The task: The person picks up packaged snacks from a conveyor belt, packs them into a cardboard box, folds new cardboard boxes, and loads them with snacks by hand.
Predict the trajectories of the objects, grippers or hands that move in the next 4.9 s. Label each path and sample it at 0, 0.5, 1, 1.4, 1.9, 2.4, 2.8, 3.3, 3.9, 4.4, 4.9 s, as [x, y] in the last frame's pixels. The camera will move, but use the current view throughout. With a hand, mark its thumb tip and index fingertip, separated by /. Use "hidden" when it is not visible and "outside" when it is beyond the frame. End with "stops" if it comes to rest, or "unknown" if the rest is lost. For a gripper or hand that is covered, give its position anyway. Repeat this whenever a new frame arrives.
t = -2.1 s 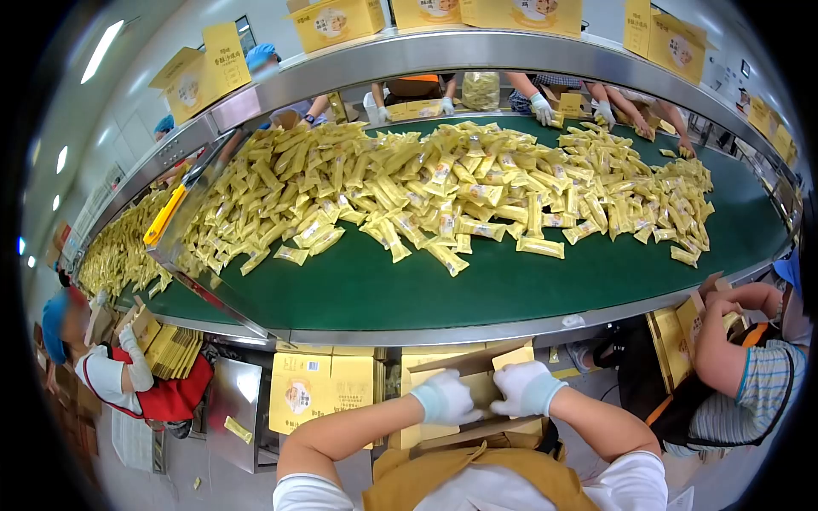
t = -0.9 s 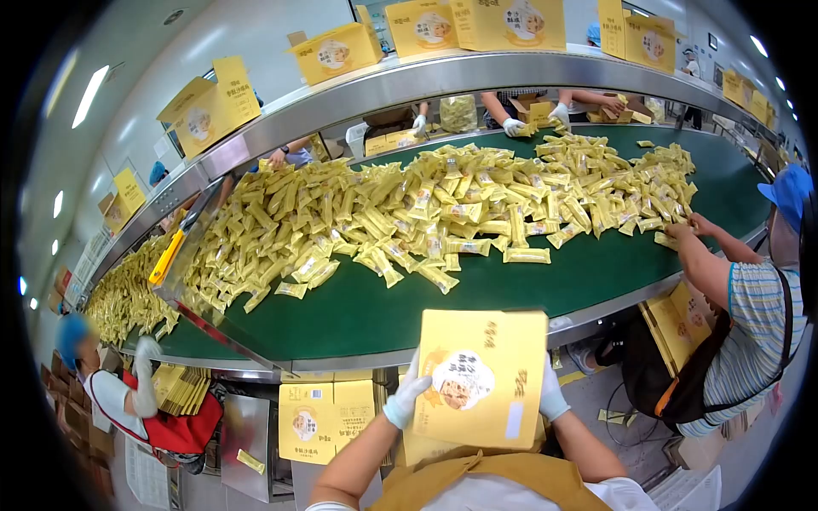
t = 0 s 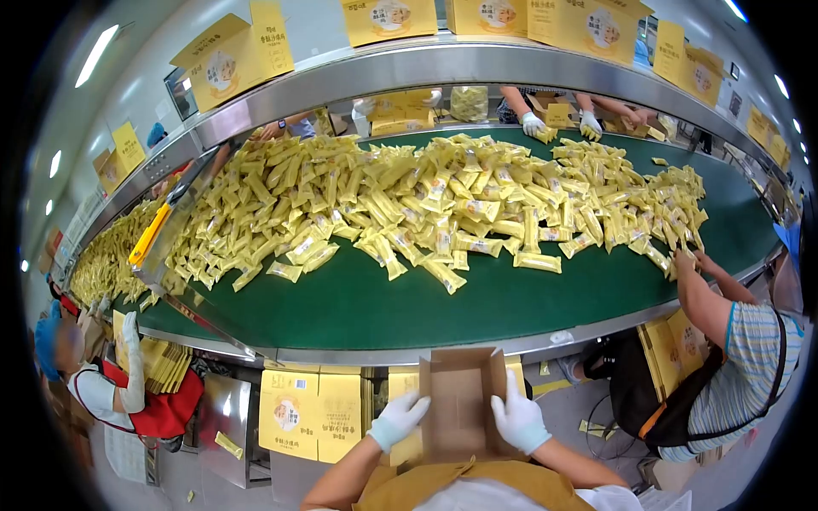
yellow cardboard box: [463, 406] [442, 415] stops
bunch of yellow snack packets: hidden hidden hidden hidden hidden [500, 298] [500, 279] [509, 277] [485, 279] [507, 285] [509, 284]
bunch of yellow snack packets: hidden hidden hidden hidden hidden [422, 315] [433, 330] [416, 332] [387, 272] [386, 279] [423, 294]
left hand: [427, 399]/[423, 406] [411, 360]/[402, 336] [439, 199]/[422, 190] [448, 257]/[442, 235] [406, 315]/[401, 296] [417, 321]/[417, 301] [428, 339]/[435, 323] [412, 344]/[413, 323] [389, 283]/[371, 264] [381, 290]/[378, 282] [415, 309]/[413, 289]
right hand: [495, 403]/[514, 372] [508, 331]/[509, 309] [481, 179]/[491, 178] [466, 226]/[472, 206] [464, 286]/[472, 268] [502, 307]/[512, 295] [511, 291]/[509, 273] [510, 295]/[522, 282] [482, 294]/[496, 280] [520, 295]/[520, 284] [520, 298]/[522, 285]

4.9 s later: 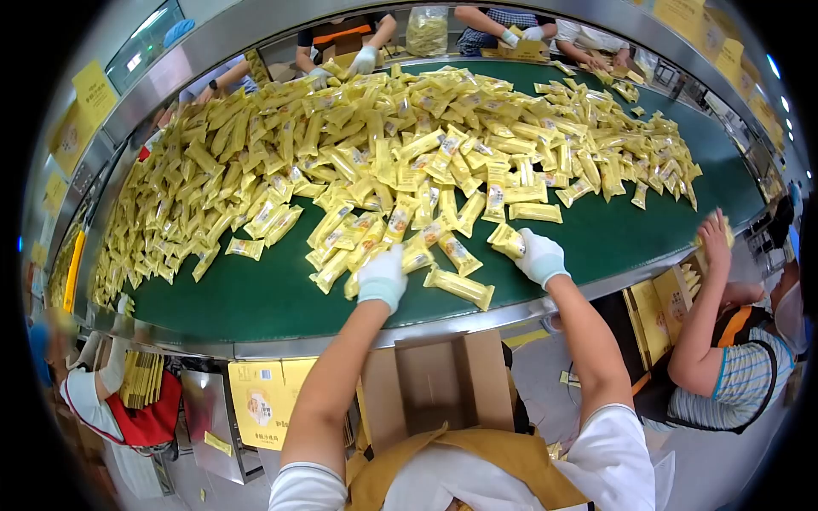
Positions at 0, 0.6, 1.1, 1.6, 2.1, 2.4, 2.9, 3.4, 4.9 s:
bunch of yellow snack packets: [509, 241] [522, 254] [517, 269] [468, 264] [427, 304] [429, 309] [404, 296] [373, 363] [357, 415]
bunch of yellow snack packets: [409, 259] [379, 268] [384, 289] [377, 310] [348, 297] [347, 304] [347, 305] [313, 296] [356, 373]
left hand: [402, 278]/[396, 254] [369, 287]/[364, 262] [391, 316]/[373, 271] [381, 337]/[361, 284] [347, 327]/[340, 279] [350, 337]/[340, 291] [355, 335]/[340, 289] [334, 317]/[284, 272] [348, 271]/[346, 252]
right hand: [522, 257]/[523, 243] [534, 267]/[538, 254] [520, 293]/[533, 253] [469, 294]/[491, 255] [440, 331]/[452, 288] [445, 334]/[450, 291] [420, 320]/[415, 265] [413, 371]/[399, 296] [434, 258]/[440, 241]

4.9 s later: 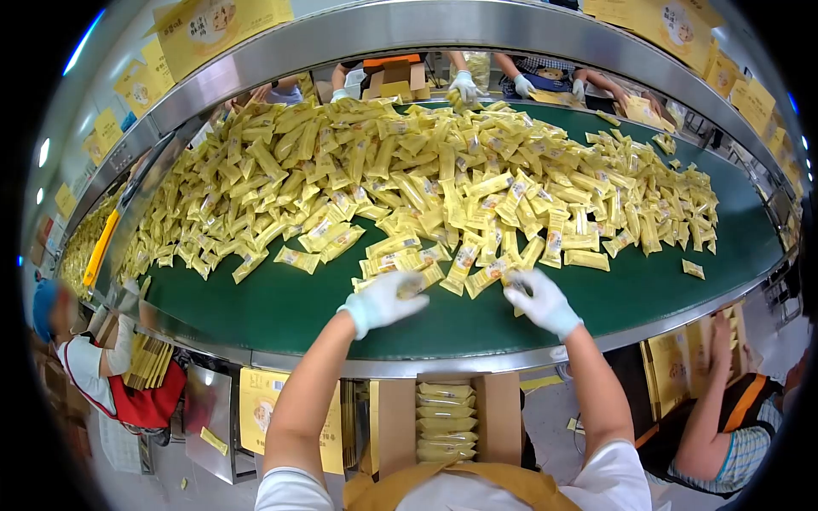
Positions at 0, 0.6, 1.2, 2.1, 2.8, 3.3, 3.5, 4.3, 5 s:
bunch of yellow snack packets: hidden [493, 315] [553, 308] [501, 262] [486, 309] [532, 275] [562, 280] [486, 315] [408, 445]
bunch of yellow snack packets: hidden [364, 311] [346, 303] [442, 304] [384, 332] [370, 324] [347, 283] [417, 313] [394, 391]
left hand: [426, 299]/[421, 280] [416, 339]/[412, 290] [333, 324]/[331, 301] [428, 317]/[432, 296] [388, 358]/[374, 310] [375, 350]/[350, 301] [346, 268]/[354, 266] [415, 346]/[397, 283] [386, 447]/[388, 361]
right hand: [507, 295]/[510, 280] [479, 318]/[491, 286] [561, 326]/[568, 311] [491, 279]/[508, 270] [476, 335]/[487, 294] [517, 304]/[551, 281] [546, 289]/[566, 282] [483, 348]/[498, 287] [415, 458]/[394, 430]

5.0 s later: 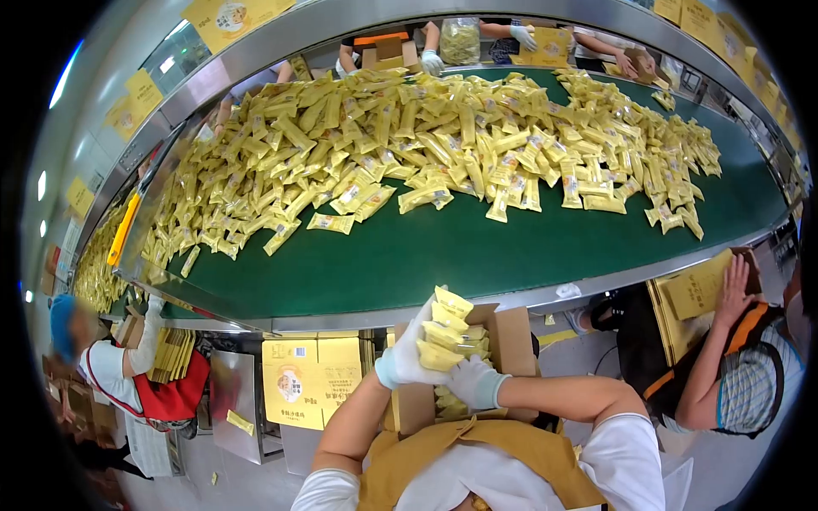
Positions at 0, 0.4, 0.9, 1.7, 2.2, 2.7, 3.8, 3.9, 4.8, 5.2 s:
bunch of yellow snack packets: [445, 331] [470, 349] [446, 352] stops
bunch of yellow snack packets: hidden hidden hidden hidden [493, 289] [489, 290] [507, 198] [515, 207] [514, 240] [514, 252]
left hand: [453, 376]/[443, 294] [460, 351]/[470, 314] [431, 340]/[446, 325] [405, 225]/[393, 200] [378, 286]/[361, 257] [353, 283]/[333, 268] [352, 268]/[330, 261] [363, 255]/[336, 248] [348, 268]/[338, 257] [360, 286]/[347, 261]
right hand: [468, 401]/[445, 375] [465, 417]/[452, 384] [486, 337]/[472, 326] [472, 214]/[490, 190] [500, 271]/[504, 239] [494, 306]/[502, 280] [497, 213]/[515, 205] [509, 222]/[528, 216] [520, 252]/[522, 230] [512, 274]/[525, 230]

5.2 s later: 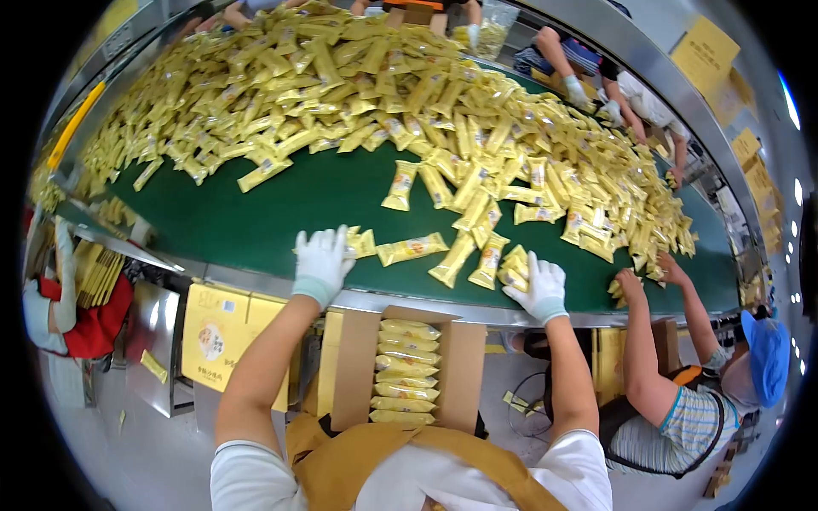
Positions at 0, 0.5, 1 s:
bunch of yellow snack packets: [515, 270] [474, 328] [385, 406]
bunch of yellow snack packets: [359, 244] [348, 250] [408, 312]
left hand: [348, 259]/[341, 226] [331, 265]/[339, 228] [385, 337]/[398, 294]
right hand: [507, 290]/[533, 252] [465, 360]/[488, 296] [386, 424]/[377, 376]

